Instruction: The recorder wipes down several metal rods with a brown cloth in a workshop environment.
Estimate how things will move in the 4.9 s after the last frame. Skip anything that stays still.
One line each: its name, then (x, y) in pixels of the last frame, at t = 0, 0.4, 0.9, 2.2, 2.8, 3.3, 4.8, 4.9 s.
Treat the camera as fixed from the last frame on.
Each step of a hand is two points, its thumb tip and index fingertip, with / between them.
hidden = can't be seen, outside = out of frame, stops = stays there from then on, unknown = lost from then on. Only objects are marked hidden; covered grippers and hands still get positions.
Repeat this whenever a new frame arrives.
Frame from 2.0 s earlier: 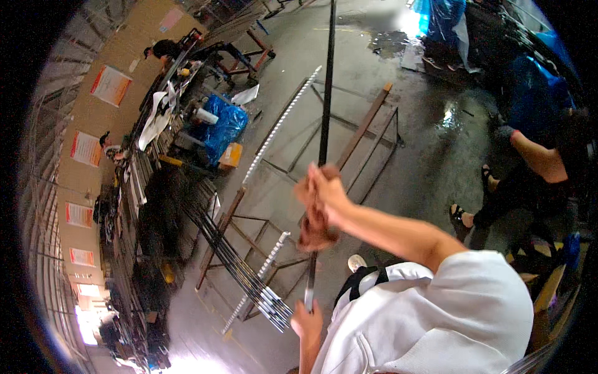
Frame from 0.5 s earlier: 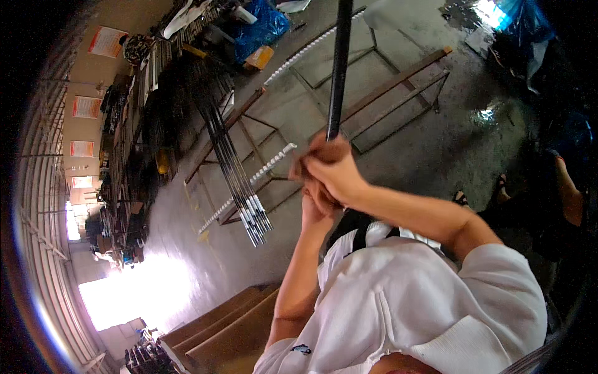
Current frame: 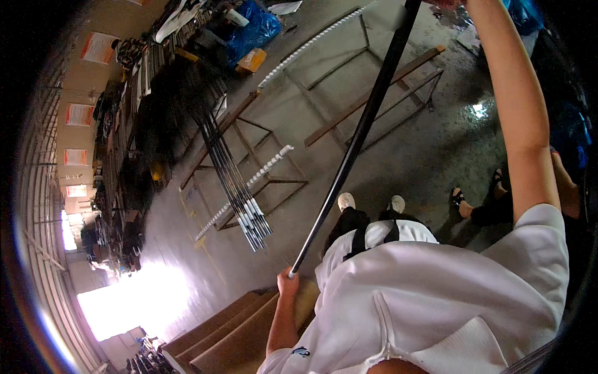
brown cloth: (447, 4) (300, 165) (327, 209) (324, 217) (309, 202) (345, 195) (446, 216) (464, 214)
black rod with white band: (363, 131) (306, 99) (233, 167) (238, 156) hidden hidden hidden hidden
black rod with white band: hidden hidden hidden hidden hidden (505, 31) (434, 77) (409, 62)
left hand: (294, 272)/(293, 275) (338, 193)/(331, 186) (262, 177)/(275, 167) (264, 196)/(256, 196) (282, 215)/(280, 210) (302, 180)/(301, 179) (456, 109)/(459, 113) (427, 86)/(430, 92)
right hand: outside (292, 142)/(292, 136) (324, 217)/(320, 210) (326, 211)/(327, 202) (327, 206)/(314, 204) (360, 205)/(346, 198) (463, 240)/(447, 207) (480, 239)/(468, 202)

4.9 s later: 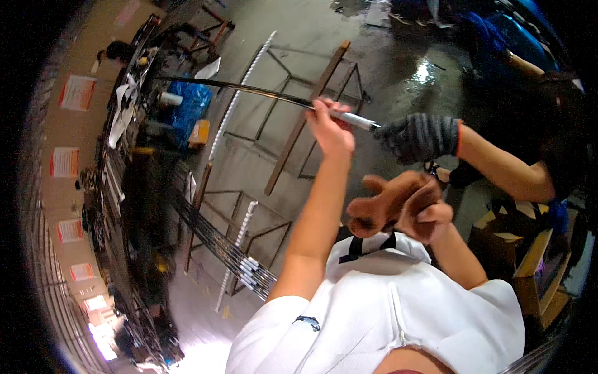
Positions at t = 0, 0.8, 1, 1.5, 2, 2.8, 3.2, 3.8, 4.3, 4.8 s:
brown cloth: (394, 204) (235, 243) (232, 231) (222, 59) (185, 144) (222, 266) (256, 257) (290, 258) (306, 242) (297, 237)
black rod with white band: (280, 96) (193, 202) (184, 182) (203, 213) (186, 249) (171, 243) (163, 292) (180, 286) (201, 256) (203, 260)
left hand: (316, 101)/(323, 105) (256, 240)/(251, 225) (274, 264)/(263, 257) (303, 332)/(301, 337) (303, 315)/(304, 321) (273, 257)/(269, 256) (223, 269)/(229, 257) (229, 279)/(233, 280) (249, 265)/(247, 267) (252, 272)/(244, 272)
right hand: (425, 218)/(394, 189) (216, 216)/(224, 221) (213, 189)/(221, 200) (203, 12)/(208, 25) (152, 95)/(165, 107) (206, 253)/(212, 251) (258, 271)/(260, 266) (291, 264)/(295, 260) (305, 244)/(304, 238) (297, 239)/(299, 234)

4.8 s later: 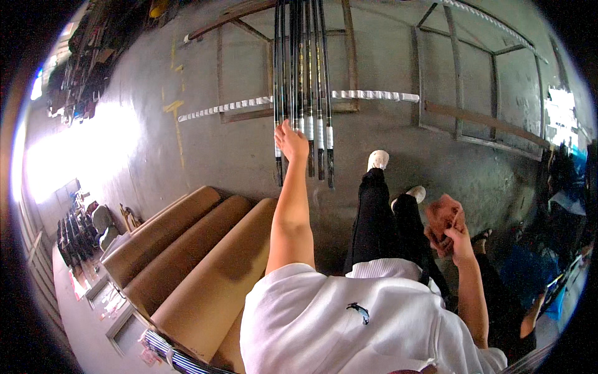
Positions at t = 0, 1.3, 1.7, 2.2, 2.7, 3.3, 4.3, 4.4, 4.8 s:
brown cloth: (442, 221) (486, 271) (490, 279) (500, 296) (504, 301) (561, 265) (565, 226) (578, 223) hidden
left hand: (296, 133)/(286, 123) (444, 177)/(445, 173) (509, 224)/(505, 223) (542, 248)/(532, 232) (560, 242)/(557, 242) (536, 255)/(544, 244) (339, 248)/(326, 247) (314, 252)/(302, 252) (296, 254)/(286, 254)
right hand: (447, 231)/(443, 218) (480, 285)/(484, 273) (485, 291)/(488, 278) (492, 310)/(502, 288) (495, 316)/(508, 294) (557, 275)/(553, 267) (588, 214)/(578, 214) unknown

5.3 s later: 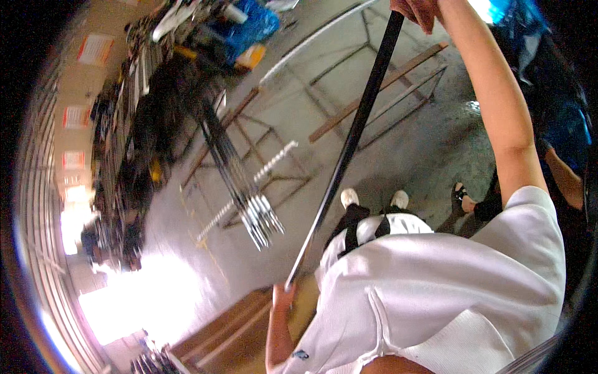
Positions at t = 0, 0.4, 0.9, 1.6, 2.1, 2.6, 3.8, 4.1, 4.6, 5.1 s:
brown cloth: (417, 11) (300, 162) (324, 82) (324, 213) (374, 193) (371, 199) (391, 184) (417, 185) (394, 187) (418, 192)
black rod with white band: (355, 136) (282, 97) (299, 132) (184, 191) (226, 154) (227, 155) hidden hidden hidden hidden
left hand: (294, 282)/(290, 285) (326, 184)/(323, 186) (322, 202)/(309, 201) (251, 186)/(263, 188) (276, 199)/(273, 203) (278, 193)/(267, 195) (184, 338)/outside (357, 172)/(453, 171) (346, 144)/(351, 143) (405, 140)/(409, 143)
right hand: outside (281, 144)/(289, 136) (304, 23)/(306, 40) (320, 220)/(323, 212) (366, 191)/(373, 190) (364, 198)/(370, 193) (391, 181)/(388, 182) (421, 178)/(408, 167) (407, 191)/(397, 184) (427, 200)/(424, 195)

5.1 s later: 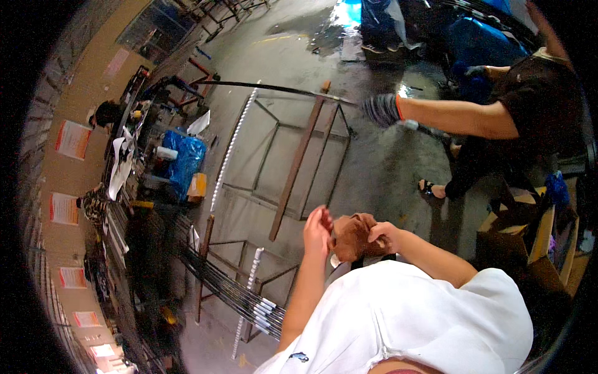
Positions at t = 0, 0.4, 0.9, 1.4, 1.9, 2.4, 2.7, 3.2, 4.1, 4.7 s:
brown cloth: (356, 237) (381, 240) (377, 211) (267, 263) (244, 261) (222, 113) (211, 127) (204, 116) (194, 239) (271, 291)
black rod with white band: (322, 95) (322, 141) (246, 176) (220, 224) (222, 200) (255, 209) (253, 220) (242, 245) (213, 250) (193, 320)
left hand: (317, 208)/(323, 206) (330, 136)/(341, 137) (239, 162)/(246, 162) (221, 231)/(201, 218) (289, 283)/(257, 280) (318, 338)/(310, 339) (322, 335)/(317, 337) (334, 362)/(333, 366) (302, 300)/(293, 302) (246, 304)/(252, 297)
right hand: (367, 237)/(363, 235) (402, 246)/(381, 239) (402, 206)/(372, 188) (241, 244)/(244, 236) (227, 231)/(238, 235) (200, 77)/(205, 96) (196, 97)/(190, 122) (151, 88)/(176, 100) (145, 216)/(162, 217) (276, 306)/(278, 299)

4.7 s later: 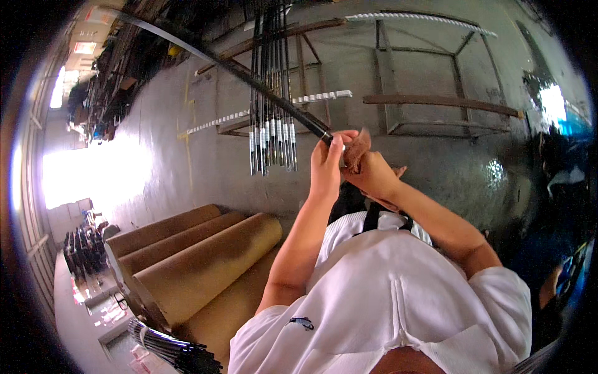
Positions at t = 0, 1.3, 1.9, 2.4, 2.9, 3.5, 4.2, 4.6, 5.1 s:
brown cloth: (358, 154) (392, 169) (370, 156) (437, 195) (480, 264) (531, 178) (400, 200) (416, 82) (511, 89)
black rod with white band: (252, 81) (265, 78) hidden hidden hidden hidden hidden hidden hidden
black rod with white band: hidden hidden hidden (577, 158) (540, 182) (548, 94) (455, 22) (492, 63) (497, 138)
left hand: (332, 138)/(342, 138) (275, 139)/(265, 129) (293, 166)/(290, 160) (416, 149)/(413, 149) (524, 184)/(521, 193) (527, 144)/(522, 144) (439, 68)/(434, 72) (404, 139)/(397, 118) (284, 206)/(275, 206)
right hand: (344, 171)/(350, 166) (395, 167)/(396, 167) (399, 175)/(395, 181) (446, 217)/(441, 191) (475, 288)/(486, 254) (494, 194)/(501, 183) (402, 191)/(398, 179) (427, 89)/(426, 76) (545, 76)/(532, 75)

